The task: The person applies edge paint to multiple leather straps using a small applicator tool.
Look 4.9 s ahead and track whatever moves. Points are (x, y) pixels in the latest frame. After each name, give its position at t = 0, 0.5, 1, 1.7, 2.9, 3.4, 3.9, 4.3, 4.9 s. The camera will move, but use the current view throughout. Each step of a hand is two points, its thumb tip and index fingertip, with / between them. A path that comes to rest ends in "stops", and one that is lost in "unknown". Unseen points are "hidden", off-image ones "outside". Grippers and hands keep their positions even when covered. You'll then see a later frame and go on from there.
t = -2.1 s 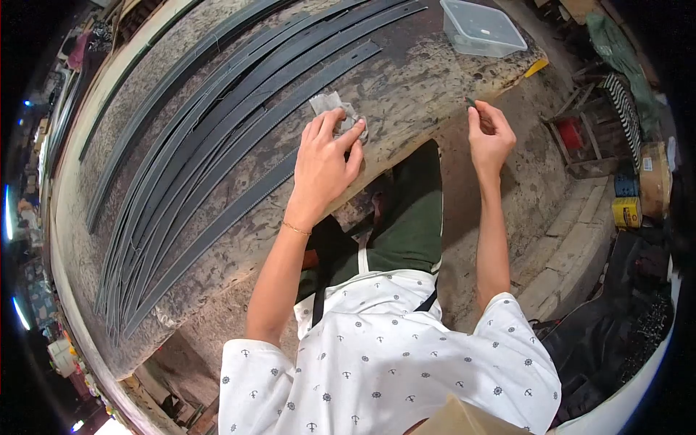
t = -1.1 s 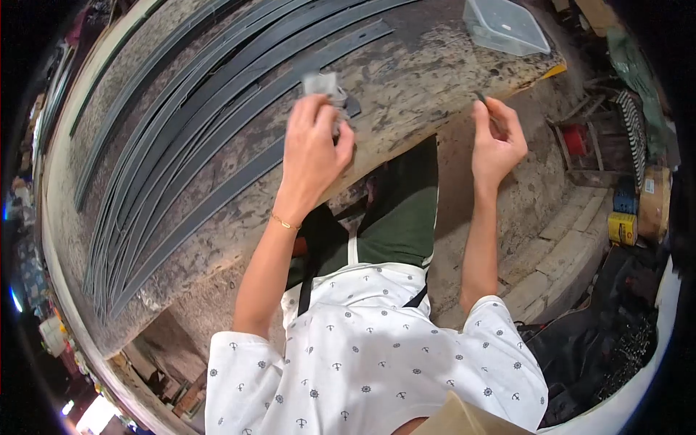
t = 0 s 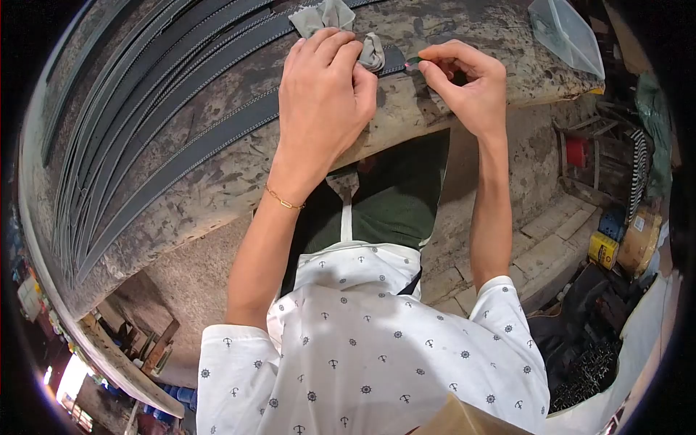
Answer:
gray cloth rag: (329, 22) (329, 26) (335, 29) (363, 29) (262, 35) stops
small green applicator tool: (413, 63) (411, 64) (412, 64) (462, 33) (461, 29) (466, 25) (496, 26) (571, 84) (563, 83)
dark stitched leather strap: (212, 139) (217, 138) (220, 138) (228, 130) (215, 139) (209, 138) (190, 157) stops
left hand: (355, 61)/(359, 42) (356, 61)/(358, 43) (355, 62)/(356, 45) (375, 64)/(381, 49) (374, 84)/(411, 68) (373, 80)/(404, 66) (382, 81)/(405, 64) stops
right hand: (423, 62)/(420, 54) (421, 64)/(419, 56) (422, 63)/(419, 55) (467, 40)/(471, 30) (464, 37)/(469, 28) (466, 33)/(471, 23) (485, 42)/(484, 30) (570, 86)/(565, 85) (561, 86)/(559, 80)

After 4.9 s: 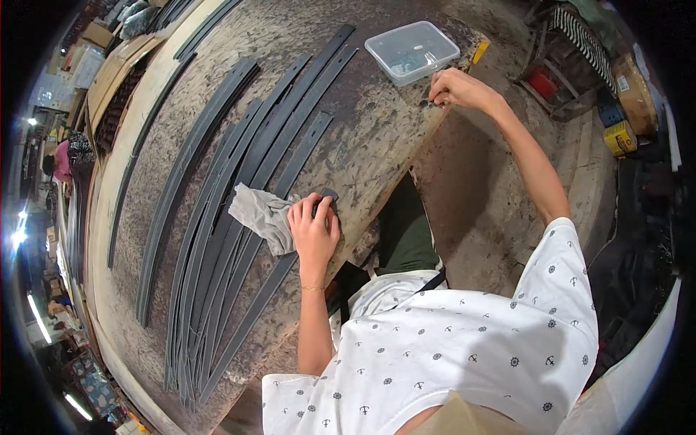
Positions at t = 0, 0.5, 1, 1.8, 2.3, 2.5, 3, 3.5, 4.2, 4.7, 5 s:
gray cloth rag: (263, 215) (263, 215) (263, 215) (263, 215) (224, 207) stops
small green applicator tool: (430, 102) (436, 102) (449, 58) (453, 62) hidden hidden hidden hidden hidden hidden hidden
dark stitched leather strap: (268, 290) (268, 290) (268, 290) (268, 290) (260, 297) (257, 306) (245, 323) (253, 290) (257, 281) (227, 251) (142, 249)
left hand: (329, 212)/(328, 199) (328, 212)/(328, 198) (328, 213)/(327, 198) (326, 214)/(323, 199) (248, 204)/(227, 195) (319, 232)/(301, 220) (312, 248)/(291, 238) (181, 198)/(171, 200) (180, 266)/(182, 265) (234, 353)/(224, 345) (135, 375)/(126, 371)
right hand: (437, 99)/(433, 96) (440, 99)/(440, 96) (444, 50)/(444, 49) (438, 30)/(433, 29) (327, 197)/(322, 185) (326, 194)/(327, 188) (320, 193)/(323, 193) (321, 136)/(326, 139) (324, 136)/(327, 140) outside (271, 21)/(272, 23)

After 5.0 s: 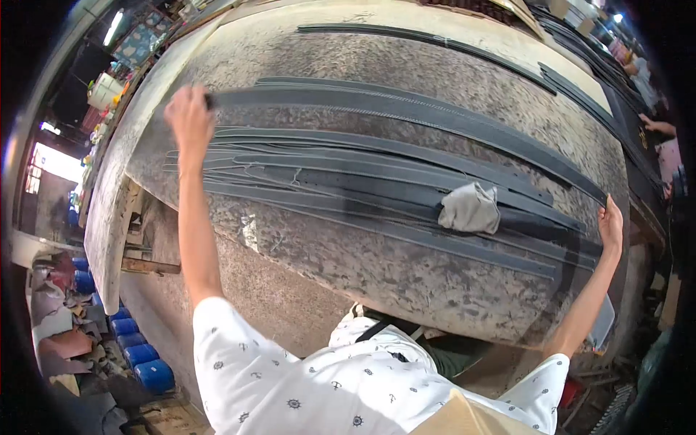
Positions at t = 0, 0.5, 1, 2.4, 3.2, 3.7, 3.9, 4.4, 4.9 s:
gray cloth rag: (470, 209) (470, 209) (470, 209) (470, 209) (470, 209) (470, 209) (464, 210) (534, 212) (546, 260)
dark stitched leather strap: (419, 112) (413, 105) (438, 111) (425, 106) (425, 105) (429, 96) stops
left hand: (204, 108)/(206, 93) (272, 79)/(270, 70) (279, 76)/(277, 61) (381, 94)/(380, 83) (325, 91)/(338, 80) (341, 131)/(337, 111) (381, 202)/(376, 172) (378, 232)/(377, 215) (370, 182)/(364, 166)
right hand: (610, 196)/(605, 190) (558, 180)/(562, 182) (590, 172)/(588, 173) (577, 165)/(577, 163) (576, 163)/(579, 162) (574, 180)/(579, 173) (476, 230)/(479, 207) (546, 218)/(558, 202) (541, 261)/(550, 251)

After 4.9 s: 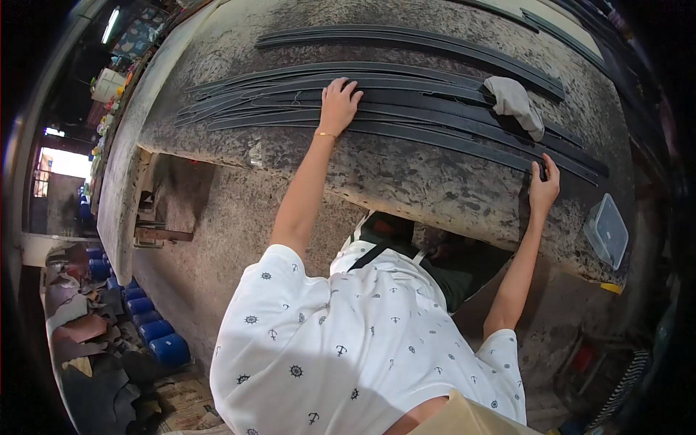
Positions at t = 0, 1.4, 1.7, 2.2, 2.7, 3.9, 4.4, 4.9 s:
gray cloth rag: (515, 105) (515, 105) (515, 105) (515, 105) (490, 126) (505, 99) stops
small green applicator tool: hidden hidden hidden hidden hidden (611, 262) (611, 261) (624, 271)
dark stitched leather strap: (375, 84) (375, 84) (403, 81) (399, 99) (388, 133) (462, 169) (462, 168) (456, 163)
left hand: (362, 93)/(355, 82) (408, 91)/(406, 77) (415, 91)/(416, 79) (369, 95)/(374, 88) (355, 132)/(363, 123) (441, 164)/(449, 156) (439, 165)/(449, 156) (495, 110)/(495, 91)

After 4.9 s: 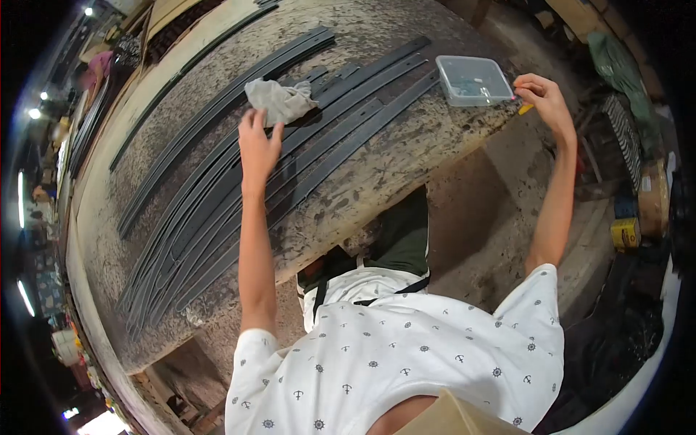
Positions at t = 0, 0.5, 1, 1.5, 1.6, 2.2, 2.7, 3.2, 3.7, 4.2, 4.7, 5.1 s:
gray cloth rag: (280, 100) (290, 95) (289, 95) (318, 106) (340, 117) (499, 147) (375, 117) stops
small green applicator tool: (515, 94) (484, 146) (463, 155) (451, 156) (450, 157) (531, 218) (449, 170) (309, 166) (297, 172) (303, 159) (269, 179) (242, 198)
dark stitched leather strap: (304, 187) (304, 187) (304, 187) (304, 187) (304, 187) (304, 187) (304, 187) (271, 214) (283, 212) (254, 218) (262, 216) (257, 224)
left hand: (279, 122)/(265, 109) (297, 103)/(287, 101) (297, 103)/(287, 101) (317, 109)/(314, 110) (340, 124)/(336, 124) (491, 158)/(489, 148) (348, 175)/(331, 154) (234, 259)/(227, 255) (227, 285)/(212, 279) (207, 281)/(207, 282) (209, 288)/(196, 285) (206, 293)/(205, 293)
right hand: (517, 89)/(514, 86) (487, 144)/(483, 140) (468, 157)/(466, 152) (459, 156)/(459, 159) (449, 158)/(451, 162) (532, 223)/(533, 216) (456, 173)/(454, 163) (311, 167)/(307, 160) (299, 173)/(296, 167) (307, 165)/(306, 155) (272, 182)/(269, 175) (245, 204)/(244, 193)

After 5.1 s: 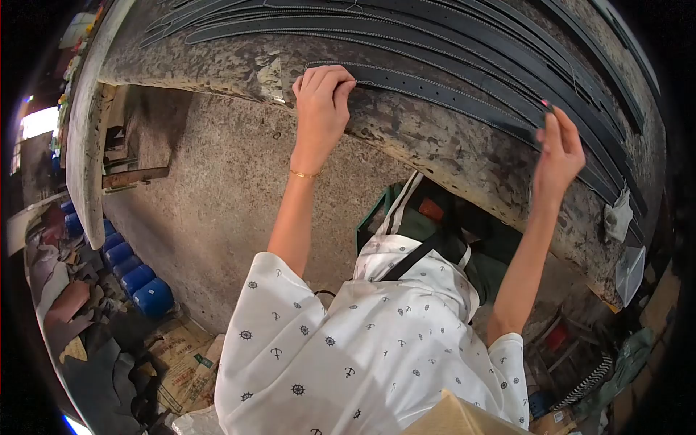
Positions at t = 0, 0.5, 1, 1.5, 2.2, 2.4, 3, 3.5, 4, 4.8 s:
small green applicator tool: (548, 107) (385, 36) (372, 48) (364, 67) (361, 72) (359, 74) (359, 75) (365, 66) (384, 54) (391, 55)
left hand: (353, 82)/(351, 80) (357, 83)/(350, 73) (355, 86)/(349, 76) (351, 87)/(349, 82) (346, 88)/(346, 82) (346, 88)/(346, 81) (345, 86)/(345, 83) (337, 86)/(335, 85) (353, 87)/(355, 81) (362, 88)/(366, 77)
right hand: (549, 116)/(551, 106) (393, 42)/(390, 34) (378, 52)/(379, 46) (370, 63)/(372, 56) (370, 74)/(365, 65) (369, 73)/(364, 65) (368, 75)/(363, 66) (374, 67)/(369, 59) (391, 56)/(388, 49) (399, 55)/(396, 48)

